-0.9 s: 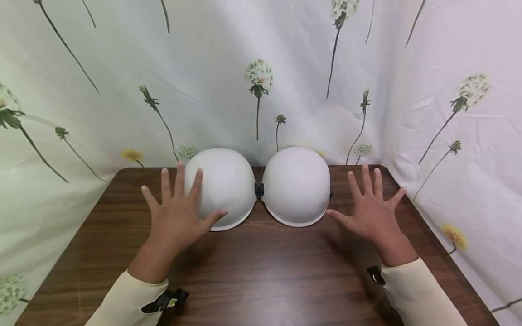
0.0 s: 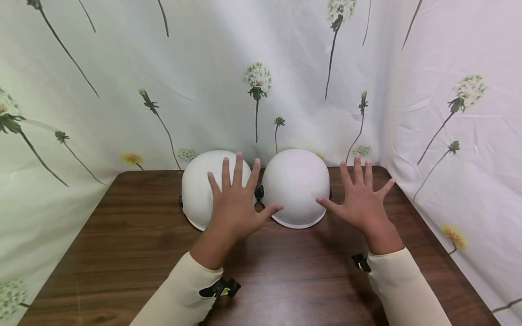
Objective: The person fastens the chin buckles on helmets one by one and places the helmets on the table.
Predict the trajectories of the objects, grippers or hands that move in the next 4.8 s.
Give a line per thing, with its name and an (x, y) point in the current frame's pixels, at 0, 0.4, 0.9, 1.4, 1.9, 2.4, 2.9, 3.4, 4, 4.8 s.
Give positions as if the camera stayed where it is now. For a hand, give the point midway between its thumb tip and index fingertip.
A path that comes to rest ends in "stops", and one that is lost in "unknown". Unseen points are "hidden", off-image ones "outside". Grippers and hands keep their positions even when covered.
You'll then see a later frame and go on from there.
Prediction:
white helmet with black lining: (296, 188) (296, 188) (296, 188) (296, 188) (296, 188) (296, 188) (298, 188) (297, 187) (304, 185) (315, 184)
right hand: (320, 178) (319, 172) (313, 166) (319, 165) (311, 169) (308, 170) (306, 171) (305, 172) (309, 169) (312, 166)

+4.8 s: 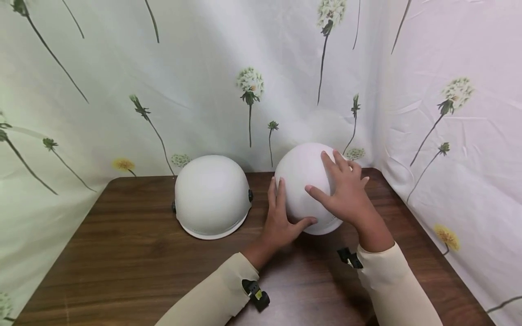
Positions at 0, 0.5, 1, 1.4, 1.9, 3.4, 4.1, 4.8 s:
left hand: (287, 198) (288, 197) (292, 193) (296, 195) (294, 197) (296, 201) (286, 199) (276, 204)
right hand: (305, 169) (305, 171) (302, 172) (300, 174) (298, 178) (292, 179) (290, 188) (291, 202)

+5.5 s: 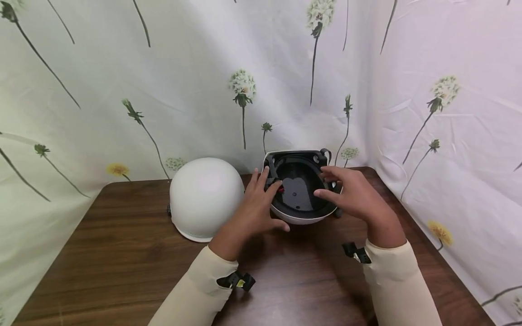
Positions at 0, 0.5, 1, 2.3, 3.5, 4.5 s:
left hand: (275, 204) (280, 189) (281, 183) (279, 186) (270, 185) (265, 180)
right hand: (308, 180) (314, 175) (332, 169) (332, 179) (338, 174) (336, 174)

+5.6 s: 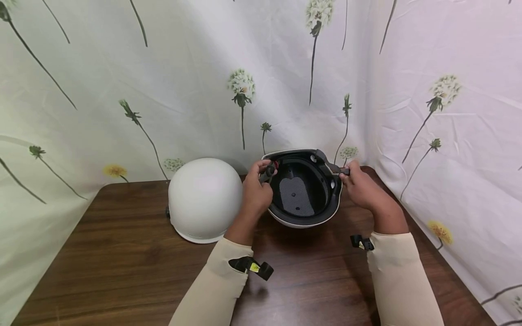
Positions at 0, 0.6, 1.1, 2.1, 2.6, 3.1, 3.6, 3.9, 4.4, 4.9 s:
left hand: (256, 173) (263, 173) (260, 171) (255, 167) (253, 163) (257, 166) stops
right hand: (332, 174) (330, 167) (327, 164) (325, 162) (323, 162) (328, 160) (324, 161) (326, 168) (320, 158) (312, 164)

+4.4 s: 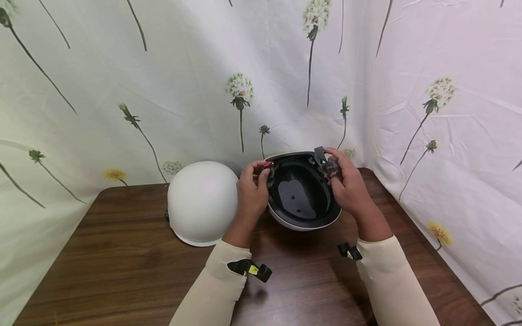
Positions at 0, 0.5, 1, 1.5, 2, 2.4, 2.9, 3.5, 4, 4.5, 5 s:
left hand: (256, 166) (258, 168) (263, 169) (274, 177) (277, 181) (278, 181) (278, 180) (279, 182) (280, 183) (278, 181) (273, 180)
right hand: (318, 160) (310, 166) (308, 173) (301, 169) (295, 173) (293, 175) (291, 178) (290, 178) (288, 180) (291, 177) (310, 169)

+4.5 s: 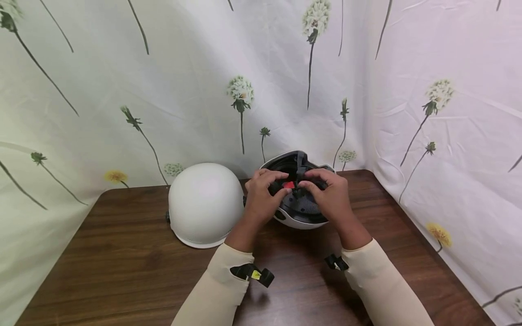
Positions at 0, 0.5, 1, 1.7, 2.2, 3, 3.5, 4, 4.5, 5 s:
white helmet with black lining: (299, 189) (302, 191) (302, 190) (304, 193) (302, 195) (311, 192) (313, 190) (314, 192) stops
left hand: (278, 182) (273, 181) (270, 181) (266, 182) (261, 184) (271, 185) (272, 189) (275, 195) (277, 200) (279, 203)
right hand: (292, 179) (310, 171) (313, 171) (316, 174) (311, 176) (320, 169) (321, 163) (319, 163) (311, 165) (311, 167)

